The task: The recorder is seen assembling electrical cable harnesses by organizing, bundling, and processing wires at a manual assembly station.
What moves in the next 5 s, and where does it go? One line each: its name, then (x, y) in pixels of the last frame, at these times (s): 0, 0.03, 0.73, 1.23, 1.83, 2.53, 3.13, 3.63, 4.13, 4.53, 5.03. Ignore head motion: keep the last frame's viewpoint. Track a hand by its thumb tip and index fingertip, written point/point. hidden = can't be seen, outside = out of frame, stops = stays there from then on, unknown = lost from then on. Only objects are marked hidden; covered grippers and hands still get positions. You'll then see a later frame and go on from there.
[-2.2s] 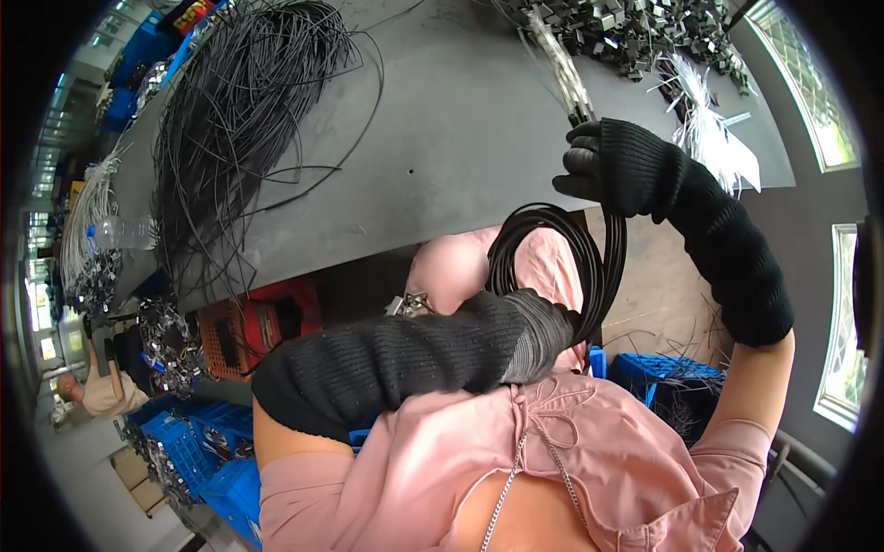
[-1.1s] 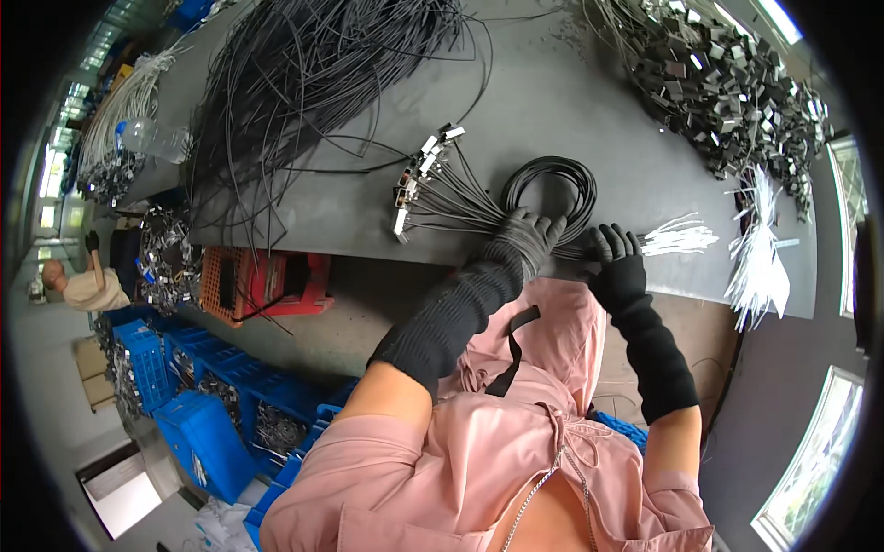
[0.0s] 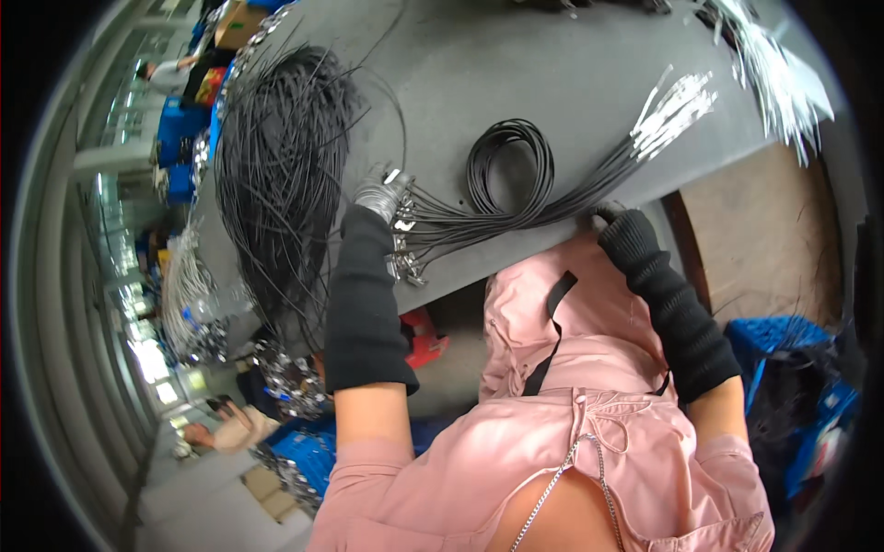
coiled black cable bundle with metal connectors: (511, 196) (511, 196) (511, 196) (523, 190) (499, 159) (511, 154) (505, 170) (505, 170) (500, 172) (500, 178) (505, 193)
white twist tie: hidden hidden hidden hidden hidden hidden (640, 153) (664, 160) (683, 166) (638, 167) (566, 172)
left hand: (403, 174)/(389, 163) (407, 173)/(393, 164) (395, 164)/(389, 160) (600, 242)/(598, 199) (571, 174)/(562, 130) (577, 180)/(568, 143) (626, 231)/(636, 194) (636, 220)/(633, 210) (570, 171)/(552, 152) (575, 176)/(553, 157) (578, 177)/(570, 185)
right hand: (601, 217)/(600, 211) (604, 219)/(604, 212) (608, 225)/(606, 218) (673, 187)/(666, 181) (737, 79)/(734, 72) (692, 66)/(692, 51) (660, 267)/(652, 244) (654, 264)/(645, 257) (671, 197)/(658, 196) (580, 164)/(572, 166) (608, 189)/(599, 178)

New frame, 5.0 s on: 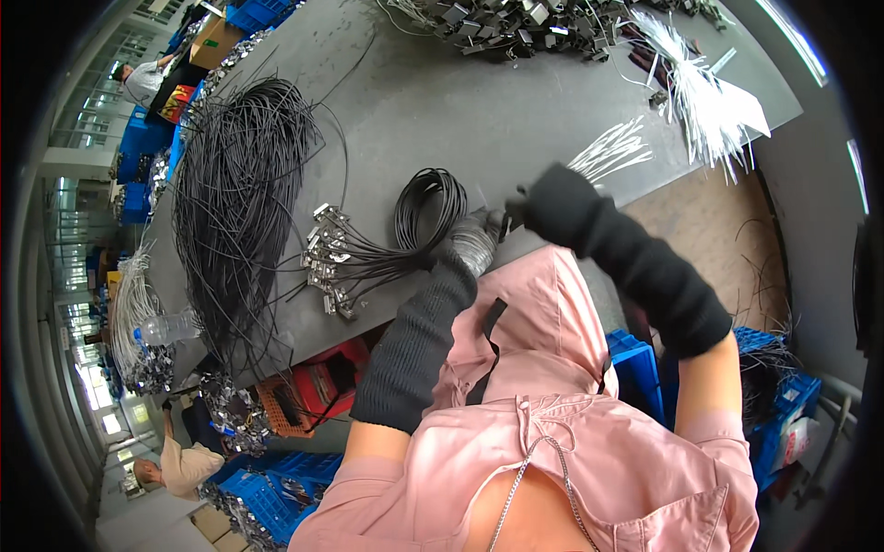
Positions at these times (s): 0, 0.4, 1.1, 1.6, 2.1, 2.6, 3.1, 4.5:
coiled black cable bundle with metal connectors: (434, 228) (429, 226) (431, 221) (435, 223) (440, 227) (441, 228) (432, 212) (424, 213)
white twist tie: (486, 207) (471, 204) (467, 191) (459, 207) (451, 223) (482, 230) (512, 237) (506, 220)
left hand: (499, 211)/(494, 219) (486, 208)/(489, 212) (484, 195)/(491, 213) (500, 217)/(496, 212) (526, 223)/(525, 210) (514, 236)/(520, 222) (508, 221)/(508, 231) (492, 193)/(504, 174)
right hand: (525, 220)/(517, 210) (507, 201)/(507, 192) (531, 200)/(514, 207) (514, 215)/(508, 213) (513, 232)/(511, 231) (528, 214)/(525, 221) (514, 238)/(521, 228) (516, 223)/(512, 224)

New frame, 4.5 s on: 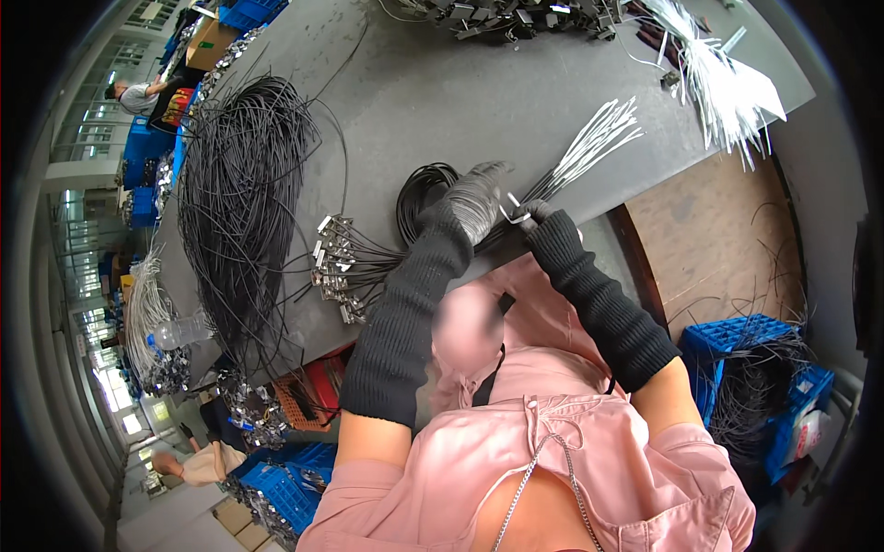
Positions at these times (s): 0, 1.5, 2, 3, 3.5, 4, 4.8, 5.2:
coiled black cable bundle with metal connectors: (424, 210) (433, 220) (434, 219) (425, 209) (414, 216) (414, 224) (600, 75) (587, 58)
white twist tie: (511, 214) (528, 185) (525, 190) (514, 211) (508, 216) (476, 224) (706, 36) (690, 16)
left hand: (495, 185)/(507, 165) (513, 207)/(506, 202) (512, 216)/(514, 206) (508, 208)/(504, 202) (481, 190)/(471, 174) (425, 278)/(413, 240) (645, 123)/(633, 90) (667, 117)/(631, 80)
right hand: (522, 217)/(518, 217) (524, 222)/(531, 216) (526, 218)/(531, 212) (523, 215)/(527, 210) (528, 246)/(528, 233) (453, 255)/(465, 259) (662, 124)/(671, 107) (620, 83)/(615, 79)

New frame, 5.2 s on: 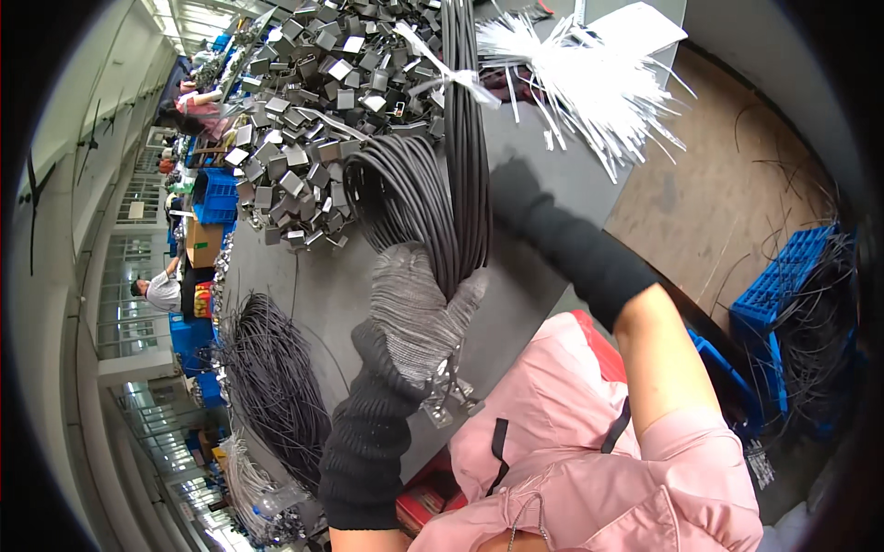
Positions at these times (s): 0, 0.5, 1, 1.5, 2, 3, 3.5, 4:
coiled black cable bundle with metal connectors: (428, 207) (569, 57) (542, 91) stops
white twist tie: (459, 77) outside (569, 34) (582, 45) (582, 45) hidden hidden hidden
single white wire with metal connector: (336, 124) (336, 124) (325, 150) (284, 276) (325, 435) hidden hidden (382, 363)
left hand: (486, 276)/(441, 250) (593, 101)/(566, 83) (524, 103)/(495, 70) (410, 420)/(409, 409) (467, 431)/(477, 395) outside (482, 535)/(512, 529) (293, 317)/(293, 293)
right hand: (490, 183)/(487, 177) (501, 230)/(497, 224) (480, 222)/(477, 214) (410, 305)/(413, 305) (533, 448)/(533, 447) (691, 394)/(693, 386) (675, 407)/(674, 399) (516, 403)/(524, 398)

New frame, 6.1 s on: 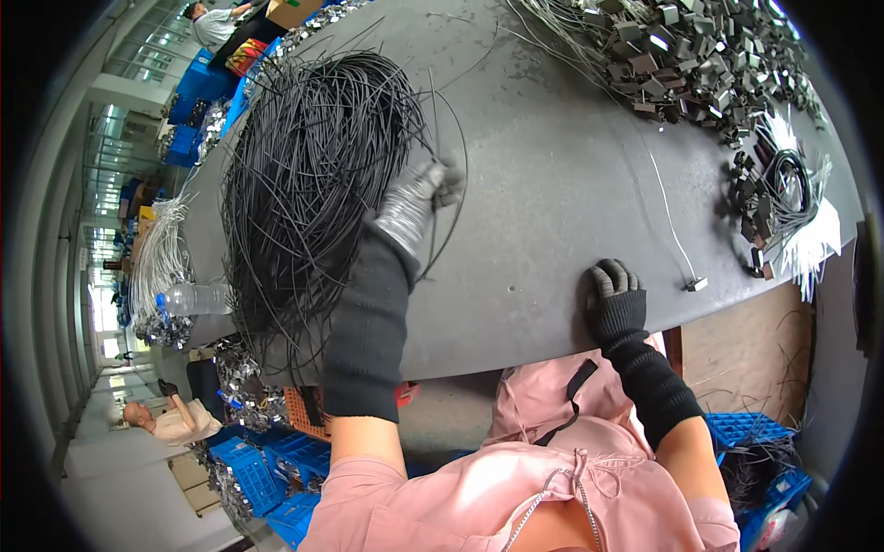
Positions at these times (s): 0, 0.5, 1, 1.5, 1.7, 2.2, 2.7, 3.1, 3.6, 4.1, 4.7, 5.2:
small bunch of thin black sleeves: (428, 152) (473, 197) (501, 245) (543, 286) (631, 311) (691, 170) (562, 289) (704, 247) (632, 248) (663, 202) (649, 224) (611, 307)
left hand: (437, 167)/(446, 163) (496, 212)/(501, 208) (467, 204)/(472, 201) (454, 219)/(458, 217) (463, 242)/(469, 242) (391, 321)/(396, 319) (575, 382)/(583, 378) (436, 274)/(427, 261) (599, 331)/(596, 321) (385, 279)/(377, 280) (566, 301)/(568, 281) (589, 330)/(595, 315)

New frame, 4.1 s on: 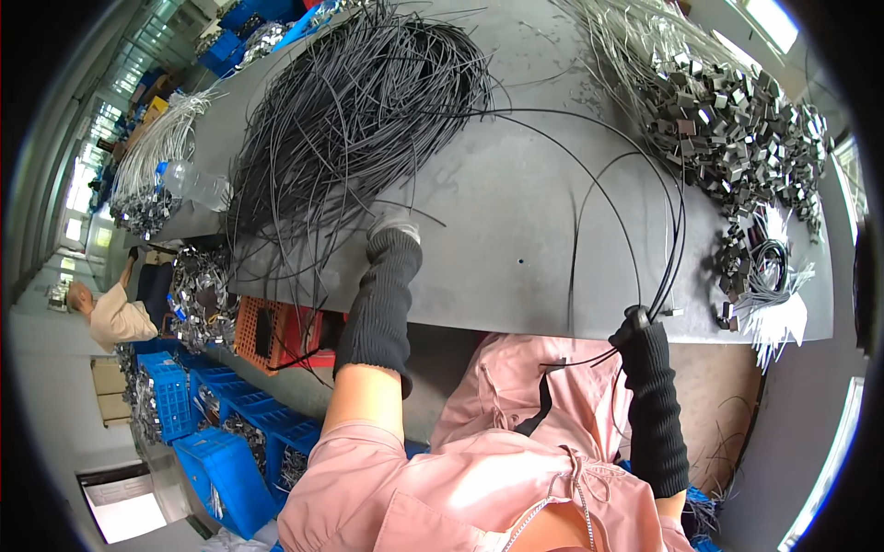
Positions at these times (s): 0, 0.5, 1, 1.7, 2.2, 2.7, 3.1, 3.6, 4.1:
small bunch of thin black sleeves: (670, 228) (655, 238) (610, 293) (698, 265) (570, 275) (560, 268) (569, 278) stops
left hand: (409, 217)/(399, 216) (584, 266)/(589, 252) (587, 308)/(593, 297) (705, 369)/(716, 336) (585, 278)/(595, 284) (567, 263)/(577, 264) (584, 292)/(592, 292) (592, 290)/(600, 292) (595, 289)/(602, 292)
right hand: (629, 314)/(624, 317) (632, 291)/(620, 294) (610, 360)/(602, 354) (709, 367)/(700, 368) (595, 376)/(587, 377) (604, 400)/(595, 394) (606, 372)/(596, 365) (612, 380)/(606, 380) (616, 371)/(609, 377)

